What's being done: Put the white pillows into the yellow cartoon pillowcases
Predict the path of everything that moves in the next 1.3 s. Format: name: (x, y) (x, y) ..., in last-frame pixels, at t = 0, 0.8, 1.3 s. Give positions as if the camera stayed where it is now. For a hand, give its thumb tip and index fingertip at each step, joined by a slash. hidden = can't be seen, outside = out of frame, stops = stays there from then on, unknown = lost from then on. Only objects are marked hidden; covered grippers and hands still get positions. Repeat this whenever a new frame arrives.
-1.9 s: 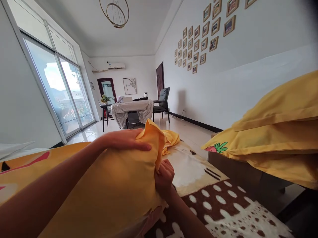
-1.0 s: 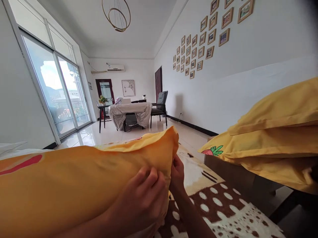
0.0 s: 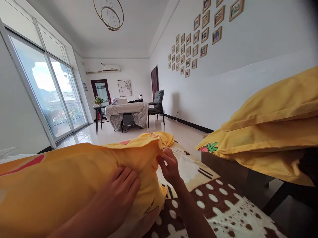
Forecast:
yellow cartoon pillowcase: (79, 185) (81, 191) (85, 190)
left hand: (130, 187)/(137, 189) (152, 213)/(149, 212) (164, 153)/(157, 154)
right hand: (160, 156)/(161, 164) (158, 164)/(156, 162) (169, 160)/(171, 166)

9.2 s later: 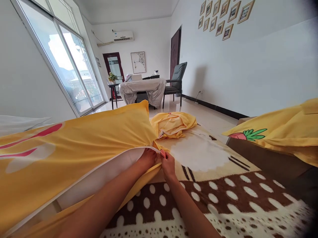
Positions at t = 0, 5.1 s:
yellow cartoon pillowcase: (82, 149) (112, 175)
right hand: (161, 152)/(159, 156) (159, 192)/(162, 196)

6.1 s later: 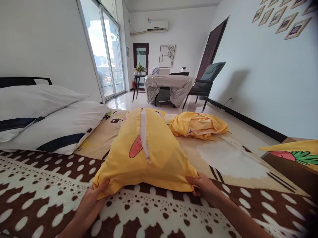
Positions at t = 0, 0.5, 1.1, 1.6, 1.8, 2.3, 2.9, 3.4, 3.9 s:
yellow cartoon pillowcase: (148, 153) (147, 151) (147, 151) (148, 151) (147, 147) (147, 148) (146, 145) (144, 145) (147, 148)
white pillow: (144, 138) (143, 137) (144, 138) (143, 137) (143, 134) (143, 135) (141, 130) (141, 132) (143, 134)
left hand: (111, 179)/(109, 172) (120, 190)/(126, 184) (135, 178)/(136, 181) (141, 175)/(143, 172) (144, 163)/(145, 161) (142, 168)/(144, 173) (145, 160)/(145, 166) (150, 172)/(146, 172) (150, 169)/(150, 170)
right hand: (182, 177)/(187, 181) (180, 182)/(172, 176) (160, 179)/(160, 178) (160, 170)/(159, 170) (159, 163)/(158, 164) (157, 169)/(159, 173) (154, 163)/(159, 167) (158, 175)/(151, 168) (173, 183)/(165, 179)

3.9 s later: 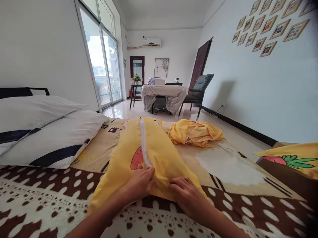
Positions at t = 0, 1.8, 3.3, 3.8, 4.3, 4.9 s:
yellow cartoon pillowcase: (148, 159) (129, 163) (170, 166) (158, 146) (167, 183) (161, 184)
white pillow: (144, 144) (119, 146) (165, 198) (169, 179) (163, 135) (168, 162)
left hand: (153, 181)/(153, 181) (124, 132)/(116, 133) (137, 187)/(147, 187) (141, 168)/(148, 168) (125, 98)/(129, 101) (163, 158)/(159, 160)
right hand: (176, 194)/(168, 190) (145, 176)/(148, 185) (198, 216)/(182, 204) (226, 161)/(216, 152) (222, 119)/(216, 109) (198, 145)/(199, 146)

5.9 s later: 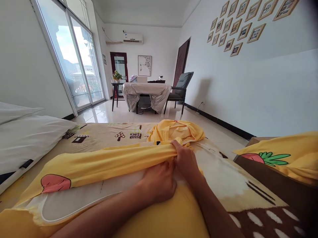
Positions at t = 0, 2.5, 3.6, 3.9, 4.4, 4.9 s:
yellow cartoon pillowcase: (119, 195) (114, 206) (111, 206) (112, 205) (111, 204) (111, 207)
white pillow: (109, 190) hidden (102, 194) stops
right hand: (176, 154)/(170, 147) (188, 154)/(181, 145) (189, 155)/(179, 144) (190, 155)/(180, 143) (187, 154)/(179, 145) (186, 154)/(176, 143)

